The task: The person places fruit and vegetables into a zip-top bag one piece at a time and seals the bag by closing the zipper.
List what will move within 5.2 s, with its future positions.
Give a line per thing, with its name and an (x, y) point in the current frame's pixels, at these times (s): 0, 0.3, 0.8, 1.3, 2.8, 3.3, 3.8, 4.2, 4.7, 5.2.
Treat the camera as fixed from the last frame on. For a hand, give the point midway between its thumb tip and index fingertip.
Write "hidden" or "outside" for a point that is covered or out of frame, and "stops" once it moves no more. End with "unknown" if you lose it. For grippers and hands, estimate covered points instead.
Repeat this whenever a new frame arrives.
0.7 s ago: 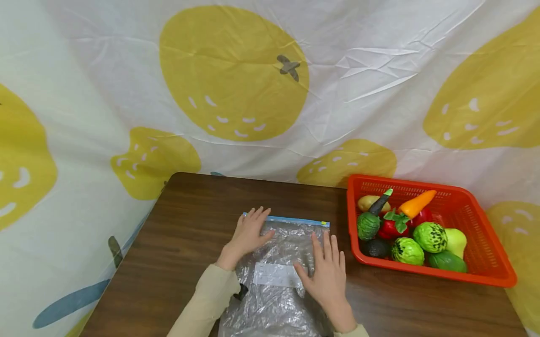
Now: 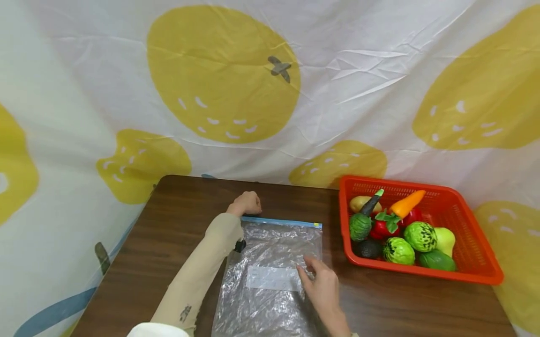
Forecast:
clear zip-top bag with blue zipper: (270, 279) (271, 277) (270, 280) (271, 268) (281, 219) (272, 227) (269, 228) (269, 234) (267, 239) (260, 242)
left hand: (255, 208) (257, 212) (258, 219) (262, 202) (271, 231) (260, 240) (250, 242) (244, 219) (265, 238) (246, 215)
right hand: (295, 256) (292, 258) (286, 250) (282, 235) (290, 234) (288, 238) (296, 258) (299, 270) (301, 259) (307, 265)

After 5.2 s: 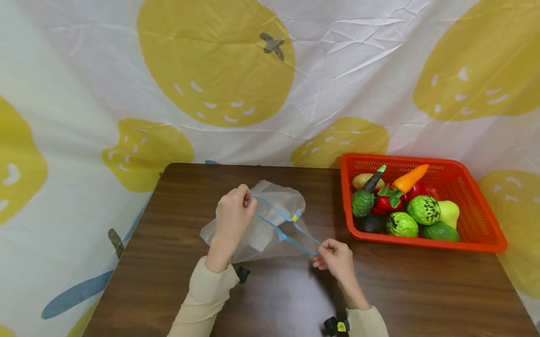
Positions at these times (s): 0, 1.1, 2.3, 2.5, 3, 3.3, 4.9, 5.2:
left hand: (247, 197) (273, 209) (275, 209) (276, 209) (274, 210) (273, 209) (283, 215) (286, 219)
right hand: (310, 244) (336, 222) (353, 194) (350, 196) stops

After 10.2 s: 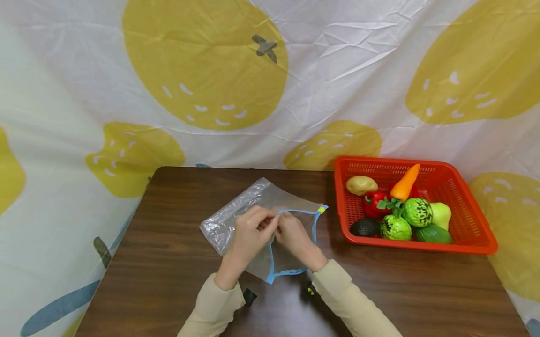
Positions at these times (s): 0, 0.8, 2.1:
right hand: (271, 221) (278, 224) (352, 170)

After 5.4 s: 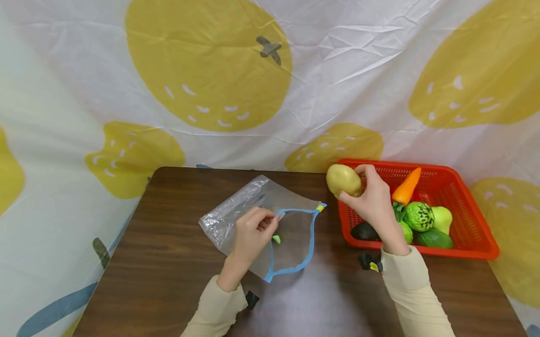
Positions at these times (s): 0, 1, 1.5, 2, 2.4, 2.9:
yellow potato: (344, 181) (282, 242) (277, 245) (272, 248) (267, 250) (267, 250)
right hand: (338, 183) (273, 236) unknown

